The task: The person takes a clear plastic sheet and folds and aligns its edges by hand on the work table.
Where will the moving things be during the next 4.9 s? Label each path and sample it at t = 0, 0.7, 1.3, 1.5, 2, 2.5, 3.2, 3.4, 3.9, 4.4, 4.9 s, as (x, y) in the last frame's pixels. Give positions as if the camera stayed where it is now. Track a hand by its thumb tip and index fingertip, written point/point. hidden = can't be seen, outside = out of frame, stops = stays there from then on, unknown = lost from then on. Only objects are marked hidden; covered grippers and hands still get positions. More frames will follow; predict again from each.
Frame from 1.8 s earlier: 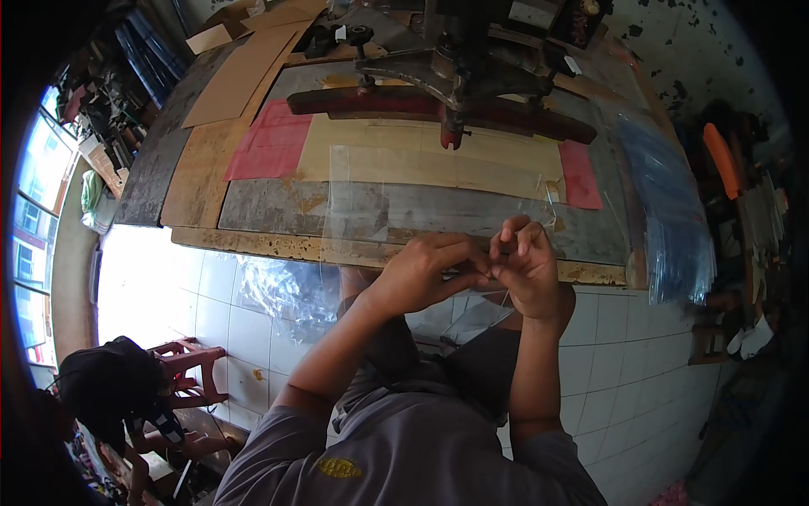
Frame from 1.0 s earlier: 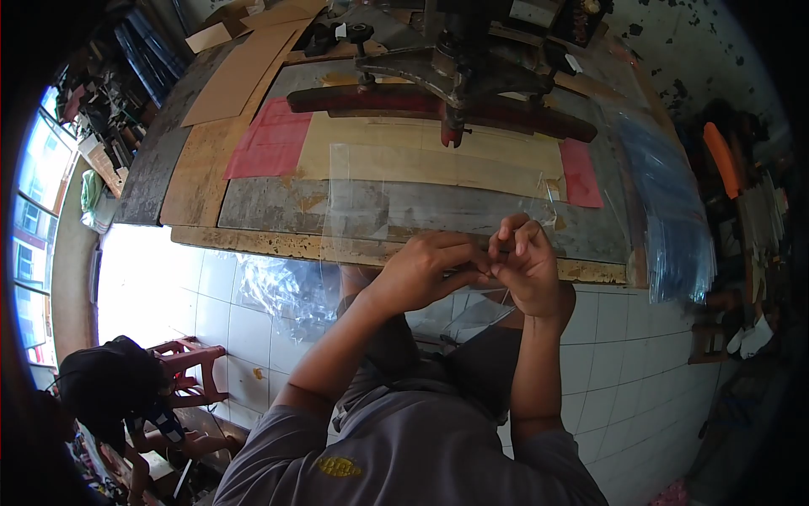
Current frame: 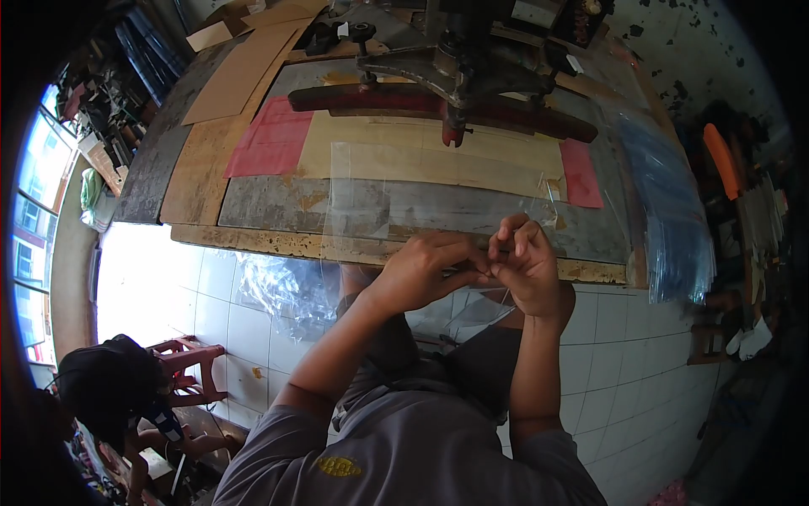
clear plastic sheet: (436, 228) (441, 234) (506, 228) (542, 265) (540, 372) (480, 457) (439, 376) (443, 368) (446, 388) (451, 379) (476, 360)
left hand: (481, 281)/(478, 267) (480, 271)/(476, 263) (466, 380)/(463, 355) (480, 384)/(478, 342) (425, 433)/(432, 430) (263, 496)/outside (434, 326)/(454, 352) (436, 333)/(451, 346) (485, 377)/(494, 366) (480, 358)/(485, 329) (464, 340)/(455, 323)
right hand: (494, 268)/(520, 253) (556, 225)/(557, 188) (649, 296)/(640, 284) (672, 340)/(666, 327) (640, 413)/(683, 381) (604, 471)/(618, 461) (497, 358)/(512, 351) (537, 357)/(538, 351) (477, 386)/(512, 337) (509, 356)/(515, 338) (546, 338)/(555, 320)

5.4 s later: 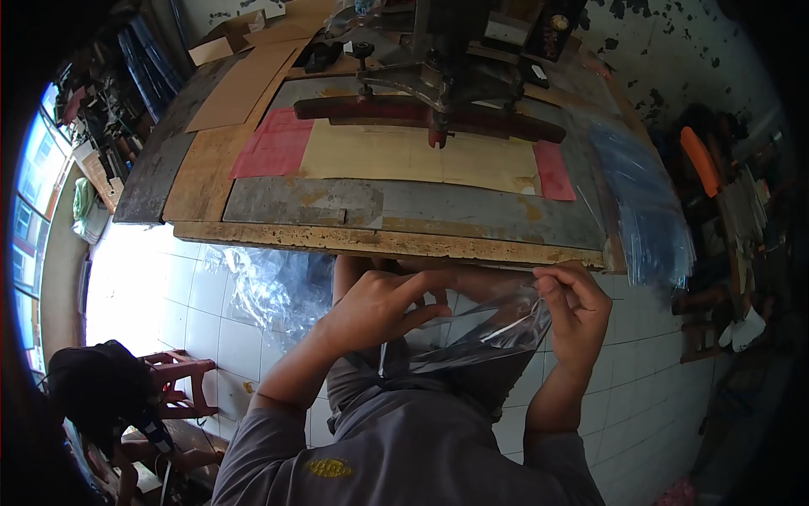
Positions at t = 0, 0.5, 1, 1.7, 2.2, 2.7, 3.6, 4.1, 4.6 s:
clear plastic sheet: (470, 326) (474, 320) (478, 305) (442, 262) (448, 244) (449, 242) (445, 268) (447, 268) (450, 255)
left hand: (440, 313)/(449, 284) (436, 308)/(443, 288) (406, 304)/(383, 300) (369, 202)/(365, 169) (370, 208)/(370, 181) (374, 212)/(374, 186) (372, 214)/(376, 191) (370, 214)/(373, 189) (374, 206)/(375, 184)
right hand: (542, 279)/(540, 271) (556, 272)/(553, 266) (606, 255)/(597, 253) (549, 204)/(540, 204) (542, 207)/(535, 207) (547, 205)/(538, 208) (549, 204)/(542, 205) (546, 209)/(539, 209) (547, 210)/(540, 212)

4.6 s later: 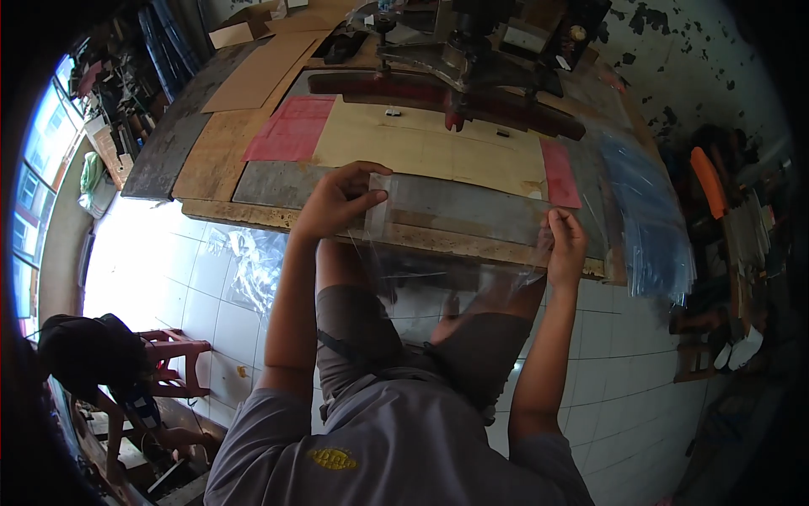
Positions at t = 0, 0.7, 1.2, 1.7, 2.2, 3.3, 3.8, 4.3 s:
clear plastic sheet: (455, 250) (447, 247) (446, 243) (445, 236) (446, 235) (431, 321) (428, 325) (421, 327)
left hand: (384, 196)/(387, 174) (385, 191)/(386, 169) (385, 191)/(387, 168) (381, 192)/(383, 169) (378, 201)/(380, 173) (424, 288)/(430, 251) (413, 281)/(423, 260) (406, 280)/(416, 263)
right hand: (553, 214)/(546, 215) (555, 212)/(546, 212) (556, 213)/(548, 213) (555, 214)/(548, 216) (557, 215)/(547, 217) (457, 298)/(459, 286) (455, 301)/(459, 287) (451, 301)/(453, 286)

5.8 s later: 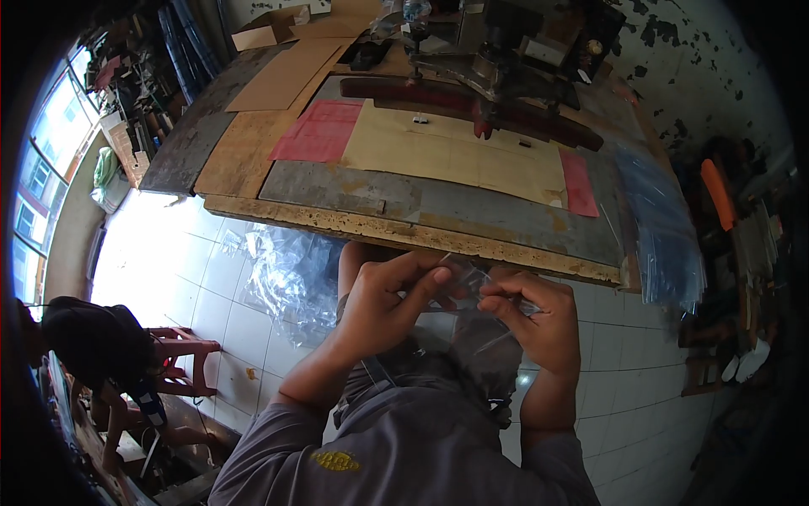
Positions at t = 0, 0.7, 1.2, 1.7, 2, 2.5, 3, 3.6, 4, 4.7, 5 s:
clear plastic sheet: (455, 325) (442, 309) (444, 307) (440, 308) (435, 305) (456, 282) (467, 247) (468, 242) (467, 239) (466, 240) (457, 244)
left hand: (441, 272)/(447, 266) (380, 230)/(390, 230) (354, 222)/(366, 220) (340, 221)/(350, 220) (347, 225)/(355, 225) (361, 192)/(370, 191) (390, 183)/(393, 186) (391, 184)/(392, 190) (390, 185)/(391, 191) (391, 183)/(390, 189) (385, 178)/(387, 184)
right hand: (484, 306)/(488, 289) (510, 300)/(512, 284) (532, 293)/(531, 276) (534, 293)/(535, 276) (521, 297)/(517, 284) (560, 255)/(561, 238) (560, 218)/(562, 210) (559, 221)/(563, 218) (560, 222)/(563, 220) (559, 223)/(561, 215) (544, 235)/(543, 220)

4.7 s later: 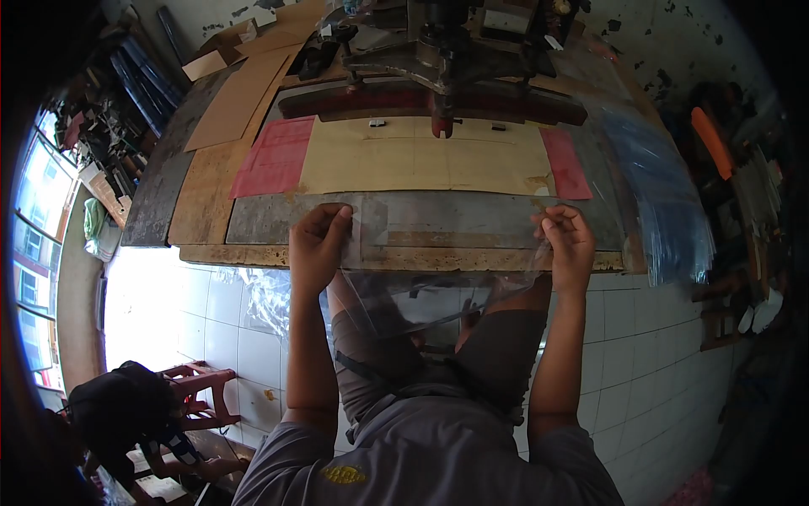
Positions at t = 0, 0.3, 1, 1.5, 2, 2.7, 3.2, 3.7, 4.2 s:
clear plastic sheet: (440, 259) (430, 265) (420, 271) (420, 272) (427, 272) (426, 282) (428, 286) (430, 288) (432, 278)
right hand: (546, 221)/(547, 210) (529, 237)/(527, 220) (516, 262)/(513, 254) (527, 250)/(525, 246) (529, 240)/(534, 240) (534, 239)/(541, 239) (539, 238)/(547, 235) (547, 250)/(554, 231) (549, 222)/(563, 213)

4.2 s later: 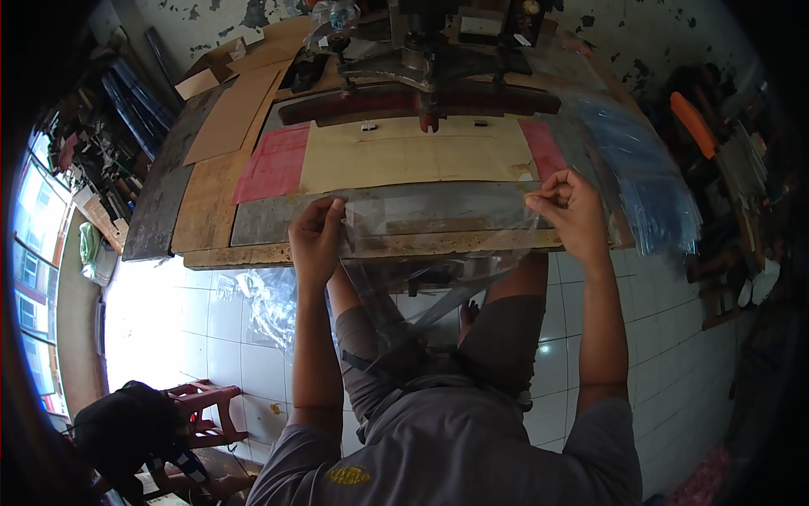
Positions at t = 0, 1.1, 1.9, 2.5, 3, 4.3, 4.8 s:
clear plastic sheet: (430, 257) (431, 225) (432, 218) (439, 210) (429, 209) (430, 218) (433, 219)
left hand: (340, 201)/(344, 200) (357, 159)/(355, 153) (351, 165)/(355, 152) (360, 153)/(361, 145) stops
right hand: (532, 197)/(544, 188) (500, 149)/(502, 146) (507, 155)/(499, 141) stops

